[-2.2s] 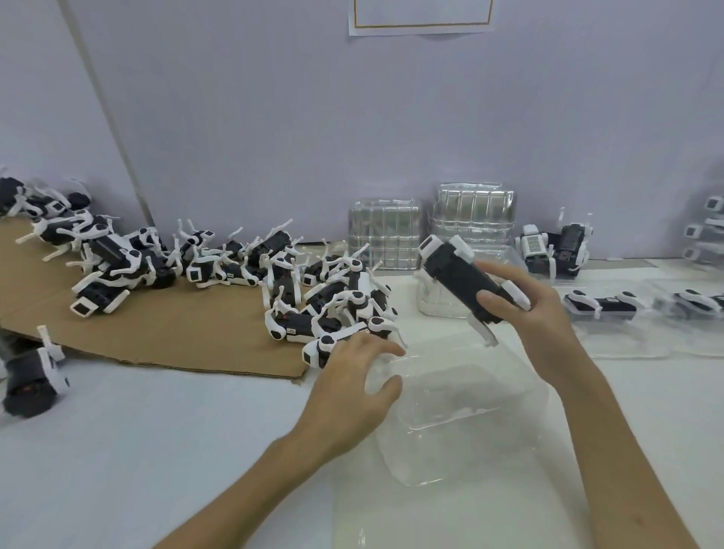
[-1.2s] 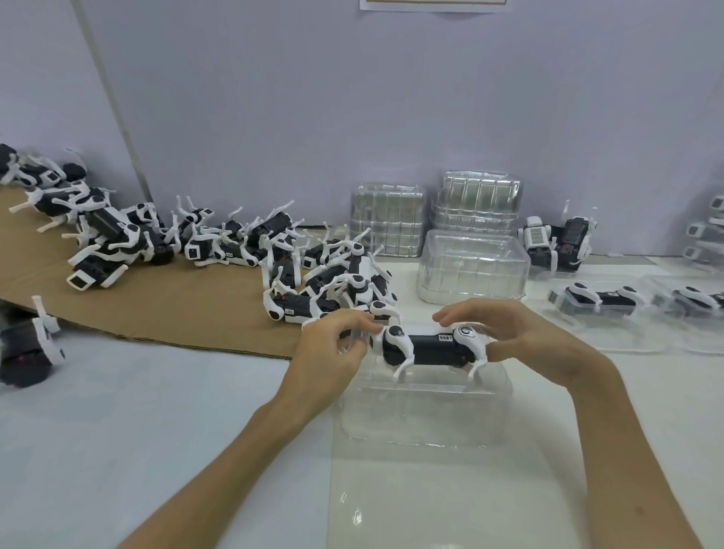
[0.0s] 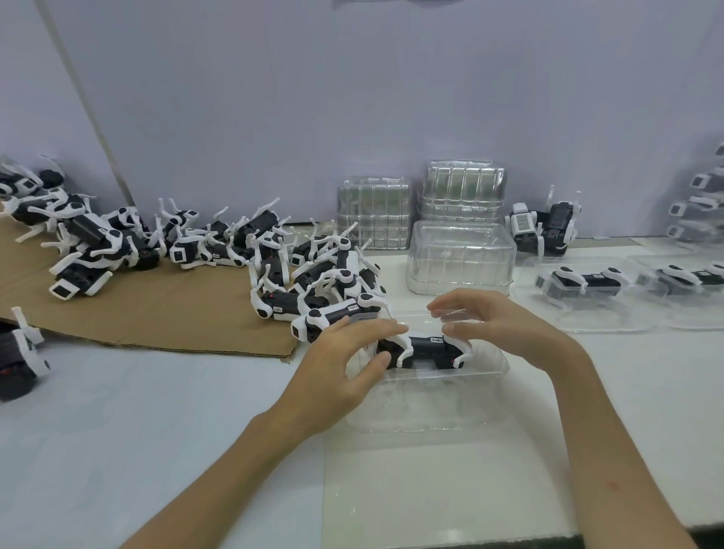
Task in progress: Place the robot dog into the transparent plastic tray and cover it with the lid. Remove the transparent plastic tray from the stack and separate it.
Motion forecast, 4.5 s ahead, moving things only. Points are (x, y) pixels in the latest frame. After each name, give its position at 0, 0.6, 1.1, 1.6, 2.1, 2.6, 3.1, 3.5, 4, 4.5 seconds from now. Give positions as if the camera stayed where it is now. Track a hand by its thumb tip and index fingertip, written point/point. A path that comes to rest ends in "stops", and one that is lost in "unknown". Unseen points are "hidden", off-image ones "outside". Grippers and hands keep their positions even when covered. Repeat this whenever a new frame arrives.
black and white robot dog: (423, 351) (413, 349) (471, 330) (496, 305) (532, 299) (592, 290) stops
clear plastic tray: (425, 379) (422, 378) (467, 356) (492, 331) (527, 324) (587, 314) (596, 310) stops
clear plastic tray: (462, 256) (462, 256) (462, 256) (462, 256) (462, 256) (462, 256) (462, 256) (462, 256) (447, 249) (373, 202)
clear plastic tray: hidden hidden hidden hidden hidden hidden hidden hidden (461, 259) (416, 226)
clear plastic tray: hidden hidden hidden hidden hidden hidden hidden hidden (461, 257) (417, 223)
robot dog in clear tray: (584, 283) (584, 283) (584, 283) (584, 283) (622, 278) (663, 268) (676, 265) (663, 266) stops
robot dog in clear tray: (686, 278) (686, 278) (686, 278) (686, 278) (722, 274) outside outside hidden hidden hidden
left hand: (386, 350)/(405, 330) (383, 336)/(410, 332) (355, 343)/(361, 328) (356, 350)/(363, 338) (358, 351)/(366, 339) (359, 351)/(366, 339) (349, 350)/(364, 342) (349, 345)/(365, 345) (354, 348)/(367, 350) (365, 334)/(370, 336)
right hand: (440, 327)/(428, 309) (411, 318)/(401, 293) (447, 349)/(438, 342) (464, 312)/(456, 312) (508, 303)/(499, 301) (581, 298)/(565, 291) (569, 292)/(561, 274) (464, 279)/(464, 243) (468, 239)/(464, 223) (432, 221)/(441, 207)

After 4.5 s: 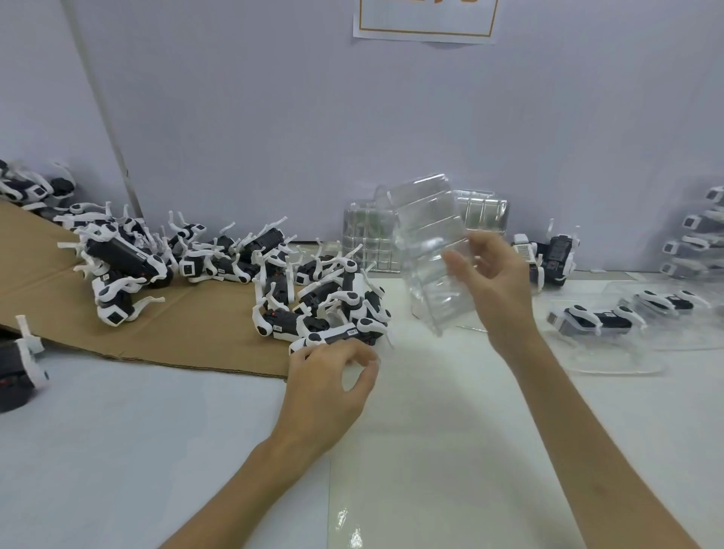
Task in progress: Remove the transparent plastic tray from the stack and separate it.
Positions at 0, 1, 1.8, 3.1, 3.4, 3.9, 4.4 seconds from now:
clear plastic tray: (430, 251) (369, 321) (370, 321) (384, 323) (384, 322) (387, 316) (389, 316)
clear plastic tray: (428, 255) (363, 324) (364, 324) (379, 326) (379, 325) (382, 319) (384, 318)
clear plastic tray: (429, 252) (365, 322) (367, 321) (382, 323) (382, 322) (384, 317) (386, 317)
left hand: (374, 358)/(379, 361) (364, 344)/(379, 333) (369, 343)/(376, 341) (361, 341)/(375, 323) (364, 343)/(381, 323) (360, 338)/(374, 321) (359, 339)/(373, 320)
right hand: (443, 251)/(453, 239) (373, 334)/(380, 323) (377, 334)/(382, 323) (393, 323)/(393, 315) (394, 323)/(392, 315) (400, 321)/(400, 310) (405, 318)/(407, 306)

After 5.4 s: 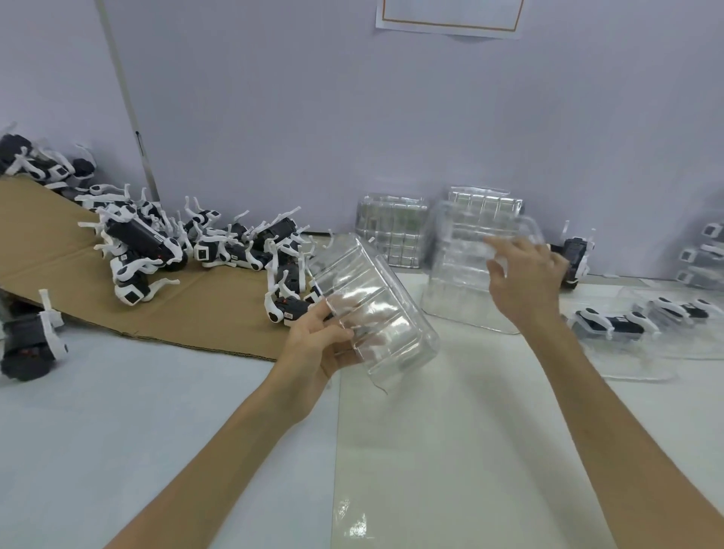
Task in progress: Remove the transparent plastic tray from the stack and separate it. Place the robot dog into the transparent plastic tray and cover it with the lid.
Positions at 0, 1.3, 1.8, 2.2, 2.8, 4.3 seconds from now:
black and white robot dog: (332, 330) (332, 330) (332, 330) (332, 330) (322, 333) (458, 281)
clear plastic tray: (484, 251) (477, 273) (477, 273) (474, 265) (470, 270) (434, 380)
clear plastic tray: (371, 311) (463, 324) (480, 316) stops
clear plastic tray: (373, 310) (462, 322) (480, 314) stops
left hand: (355, 335)/(362, 303) (352, 335)/(369, 324) (358, 337)/(377, 329) (360, 349)/(377, 344) (364, 350)/(341, 306) (402, 367)/(402, 366)
right hand: (492, 262)/(485, 237) (482, 339)/(465, 321) (494, 279)/(485, 260) (488, 265)/(483, 259) (483, 300)/(483, 292) (466, 298)/(467, 264)

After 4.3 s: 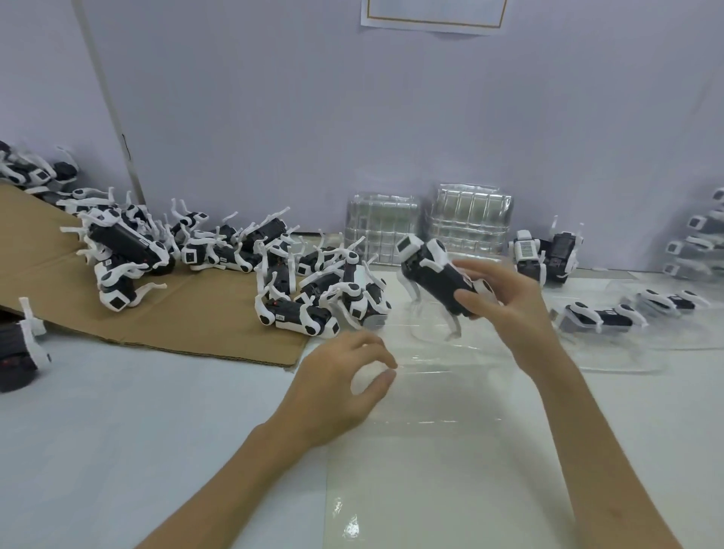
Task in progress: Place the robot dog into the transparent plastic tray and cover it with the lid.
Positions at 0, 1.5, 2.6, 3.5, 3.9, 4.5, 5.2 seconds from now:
black and white robot dog: (443, 280) (411, 338) (409, 347) (390, 344) (389, 351) (404, 368) (379, 361)
clear plastic tray: (424, 379) (407, 375) (408, 377) (395, 363) (395, 366) (406, 383) (394, 386)
clear plastic tray: (464, 317) (464, 317) (464, 317) (464, 317) (464, 317) (485, 234) (471, 269)
clear plastic tray: (464, 315) (464, 315) (464, 315) (464, 315) (464, 315) (485, 232) (471, 266)
left hand: (392, 367)/(392, 366) (347, 349)/(380, 349) (351, 352)/(383, 356) (369, 347)/(353, 320) (367, 348)/(351, 324) (374, 358)/(360, 333) (342, 323)/(356, 323)
right hand: (456, 296)/(455, 261) (422, 337)/(429, 303) (439, 326)/(434, 326) (423, 330)/(425, 296) (465, 312)/(462, 285) (481, 237)/(482, 226) (352, 375)/(350, 330)

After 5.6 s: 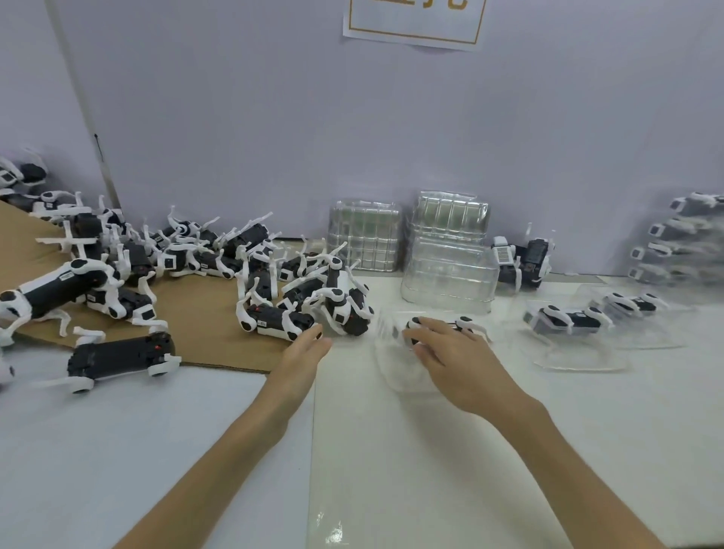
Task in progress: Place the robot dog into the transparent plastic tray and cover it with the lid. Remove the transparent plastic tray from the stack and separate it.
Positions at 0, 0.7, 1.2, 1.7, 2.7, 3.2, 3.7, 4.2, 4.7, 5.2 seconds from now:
black and white robot dog: (567, 320) (567, 320) (634, 317) (614, 314) stops
clear plastic tray: (569, 345) (569, 345) (634, 340) (647, 339) hidden hidden hidden hidden hidden hidden
black and white robot dog: (441, 332) (491, 319) (559, 319) (552, 320) stops
clear plastic tray: (436, 353) (490, 343) (559, 345) stops
clear plastic tray: (450, 273) (450, 273) (450, 273) (450, 273) (428, 217) (347, 309) (344, 322) (358, 324) stops
clear plastic tray: (450, 271) (450, 271) (450, 271) (450, 271) (431, 216) (352, 309) (349, 321) (366, 323) stops
robot dog in clear tray: (629, 304) (629, 304) (676, 301) (684, 301) hidden hidden hidden hidden hidden hidden
left hand: (326, 334)/(320, 319) (329, 339)/(324, 322) (332, 343)/(328, 325) (333, 345)/(327, 325) (346, 337)/(353, 335) (333, 325)/(350, 317) (341, 331)/(334, 335) (340, 320)/(362, 307) (338, 323)/(361, 310) (344, 327)/(360, 311)
right hand: (418, 340)/(403, 341) (404, 329)/(426, 307) (482, 322)/(496, 308) (474, 292)/(495, 265) (440, 225)/(444, 221) (365, 320)/(367, 312) (353, 335)/(363, 328) (375, 319)/(372, 316) stops

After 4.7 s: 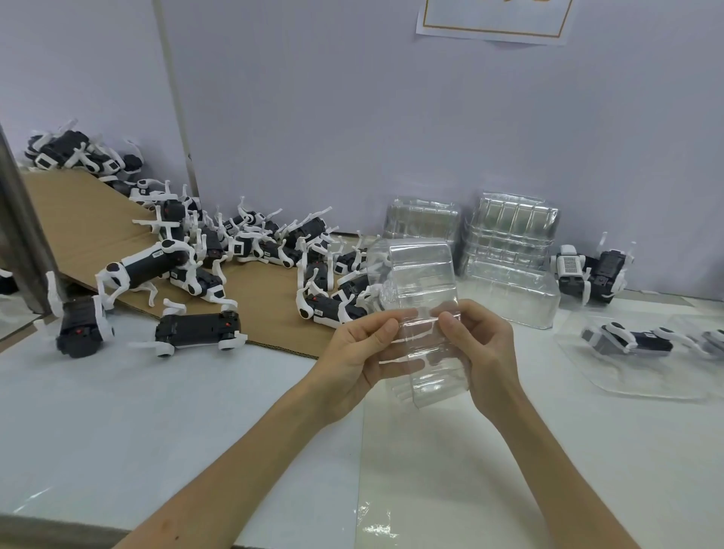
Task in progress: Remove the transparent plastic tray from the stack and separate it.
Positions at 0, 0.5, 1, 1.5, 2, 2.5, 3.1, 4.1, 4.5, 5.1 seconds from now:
clear plastic tray: (416, 323) (415, 322) (416, 320) (415, 323) (417, 317) (382, 305) (398, 315) (420, 305) (441, 323) (449, 383)
clear plastic tray: (427, 323) (426, 322) (428, 320) (425, 323) (424, 315) (552, 257) (509, 275) (517, 280) stops
black and white robot dog: (330, 309) (330, 309) (330, 309) (330, 309) (330, 309) (330, 309) (330, 309) (330, 309) (330, 309) (343, 321)
left hand: (399, 318)/(422, 307) (406, 322)/(422, 308) (398, 320)/(417, 308) (401, 329)/(409, 316) (390, 320)/(399, 310) (347, 297)/(356, 294) (347, 297)/(365, 296) (360, 314)/(372, 313) (367, 324)/(356, 312) (342, 311)/(352, 313)
right hand: (438, 317)/(432, 316) (437, 317)/(431, 315) (438, 316)/(433, 316) (434, 321)/(431, 317) (435, 317)/(433, 312) (555, 277)/(555, 265) (511, 268)/(502, 250) (463, 321)/(473, 304) (485, 311)/(479, 305) (465, 346)/(452, 340)

